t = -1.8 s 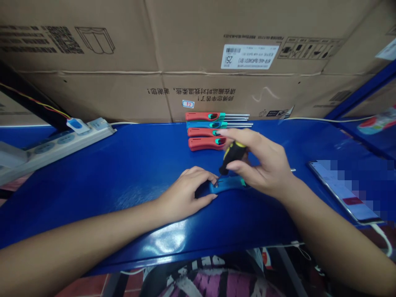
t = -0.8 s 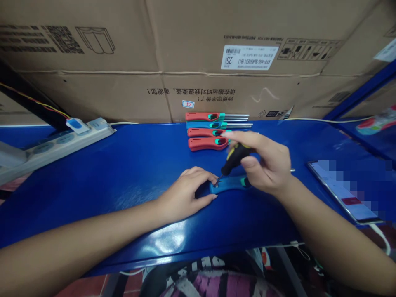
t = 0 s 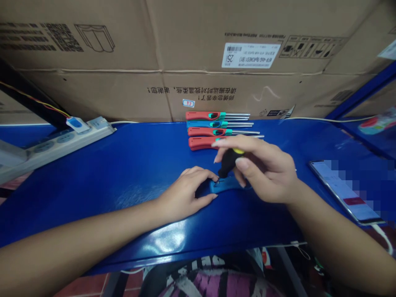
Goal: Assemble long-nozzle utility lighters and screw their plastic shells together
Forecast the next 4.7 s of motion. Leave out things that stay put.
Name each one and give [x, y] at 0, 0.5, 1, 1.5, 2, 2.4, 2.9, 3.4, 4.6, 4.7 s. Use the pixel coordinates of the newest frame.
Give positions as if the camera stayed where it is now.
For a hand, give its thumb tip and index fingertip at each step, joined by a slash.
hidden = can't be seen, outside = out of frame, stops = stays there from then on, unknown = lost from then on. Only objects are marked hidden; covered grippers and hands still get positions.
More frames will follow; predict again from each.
black and yellow screwdriver: [228, 162] [230, 164] [230, 160] [236, 163] [230, 153] [230, 162] [231, 163] [229, 156] [234, 160] [231, 157]
right hand: [236, 164]/[219, 144] [231, 174]/[216, 147] [230, 166]/[221, 141] [231, 171]/[222, 147] [237, 150]/[220, 130] [234, 160]/[221, 140] [234, 163]/[220, 144] [234, 156]/[218, 132] [229, 163]/[219, 142] [235, 158]/[218, 136]

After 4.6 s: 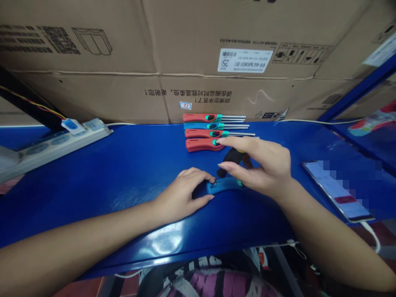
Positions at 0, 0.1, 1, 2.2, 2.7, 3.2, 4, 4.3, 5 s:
black and yellow screwdriver: [229, 161] [226, 158] [229, 169] [306, 103] hidden hidden [278, 137] stops
blue utility lighter: [235, 183] [234, 183] [236, 193] [255, 180] [216, 123] [222, 125] [224, 135] [225, 145] [223, 139]
red utility lighter: [212, 144] [212, 144] [212, 144] [212, 144] [212, 144] [212, 144] [243, 162] [248, 181] [237, 186]
red utility lighter: [211, 134] [211, 134] [211, 134] [211, 134] hidden hidden hidden hidden [219, 166]
left hand: [213, 197]/[215, 185] [212, 197]/[215, 185] [212, 196]/[214, 184] [222, 175]/[220, 176] [204, 132]/[203, 123] [215, 129]/[212, 116] [225, 141]/[213, 127] [228, 154]/[213, 134] [216, 149]/[217, 136]
right hand: [224, 164]/[213, 144] [230, 159]/[213, 138] [217, 177]/[219, 167] [292, 106]/[297, 98] [263, 126]/[262, 122] [253, 130]/[256, 125] [217, 167]/[219, 129] [221, 186]/[219, 138] [217, 187]/[221, 137]

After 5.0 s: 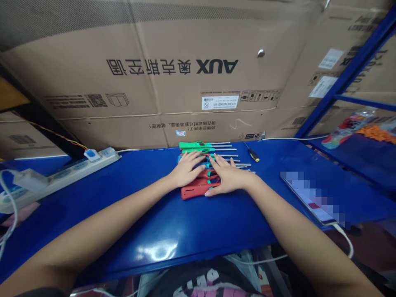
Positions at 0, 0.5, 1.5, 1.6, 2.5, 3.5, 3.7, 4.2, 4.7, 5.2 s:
black and yellow screwdriver: [252, 154] [252, 154] [252, 154] [252, 154] [242, 137] [193, 171] [189, 178] [188, 176] [191, 169] [195, 172]
blue utility lighter: [208, 158] [205, 162] [182, 162] stops
red utility lighter: [207, 190] [203, 192] [208, 194] [210, 193] [213, 190] [209, 197] [204, 200] [200, 199] [205, 198] [208, 197]
red utility lighter: [204, 180] [204, 182] [206, 183] [207, 181] [181, 179] stops
blue utility lighter: hidden [202, 169] [201, 167] [205, 166] [179, 171] stops
red utility lighter: [207, 173] [206, 176] [207, 174] [209, 172] [181, 169] stops
green utility lighter: [203, 151] [191, 152] stops
left hand: [205, 167]/[206, 156] [204, 174]/[202, 162] [203, 202]/[207, 172] [203, 202]/[206, 173] [193, 199]/[193, 188] [194, 208]/[196, 195] [195, 208]/[196, 197] [196, 205]/[197, 197] stops
right hand: [205, 199]/[210, 157] [202, 200]/[207, 159] [207, 195]/[203, 158] [214, 176]/[212, 150] [243, 122]/[243, 130] [183, 171]/[183, 170] [171, 184]/[180, 173] [177, 182]/[180, 175] [185, 173]/[181, 160] [188, 174]/[187, 170]

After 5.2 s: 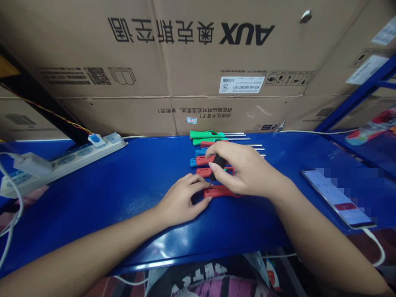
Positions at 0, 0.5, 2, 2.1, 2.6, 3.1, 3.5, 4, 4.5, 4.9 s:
left hand: [211, 198]/[215, 188] [208, 198]/[211, 189] [212, 200]/[210, 191] stops
right hand: [211, 167]/[208, 161] [209, 170]/[205, 160] [214, 164]/[207, 161] [214, 165]/[204, 157] [215, 169]/[205, 155] [216, 169]/[210, 163] [216, 170]/[209, 157] [218, 171]/[204, 149] [215, 170]/[204, 151] [214, 170]/[209, 157]

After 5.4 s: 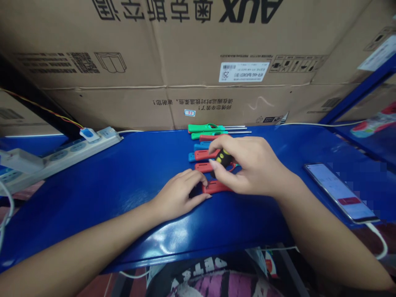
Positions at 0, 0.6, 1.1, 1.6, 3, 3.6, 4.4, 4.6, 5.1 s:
black and yellow screwdriver: [222, 160] [233, 150] [232, 150] [232, 149] [220, 152] [220, 151] [198, 150] [201, 144] [200, 146]
red utility lighter: [223, 187] [232, 185] stops
red utility lighter: [204, 167] [204, 167] [204, 167] [204, 167] [216, 173] [215, 174] [201, 170] [208, 165] [205, 167]
left hand: [211, 196]/[206, 188] [206, 187]/[207, 188] [209, 185]/[203, 183] [174, 149]/[171, 152] [203, 182]/[207, 170] stops
right hand: [215, 168]/[207, 153] [229, 152]/[231, 153] [229, 151]/[230, 152] [229, 151]/[230, 152] [211, 152]/[216, 148] [214, 149]/[217, 146] [182, 152]/[196, 148] [180, 147]/[200, 146] [189, 145]/[192, 144]

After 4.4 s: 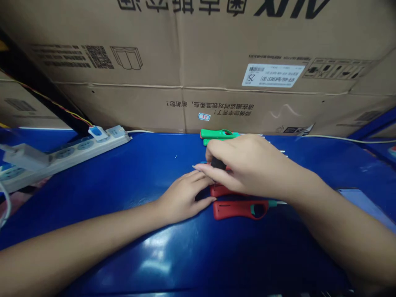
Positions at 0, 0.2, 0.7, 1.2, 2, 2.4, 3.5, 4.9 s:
black and yellow screwdriver: [218, 164] [222, 158] [221, 160] [224, 160] [223, 162] [229, 163] [226, 159] [225, 162]
red utility lighter: [223, 191] [231, 188] [227, 188] [229, 188] [227, 188] [228, 189] [223, 190] [222, 190]
right hand: [199, 165]/[215, 161] [199, 160]/[220, 158] [209, 158]/[210, 154] [218, 160]/[211, 154] [218, 165]/[215, 155] stops

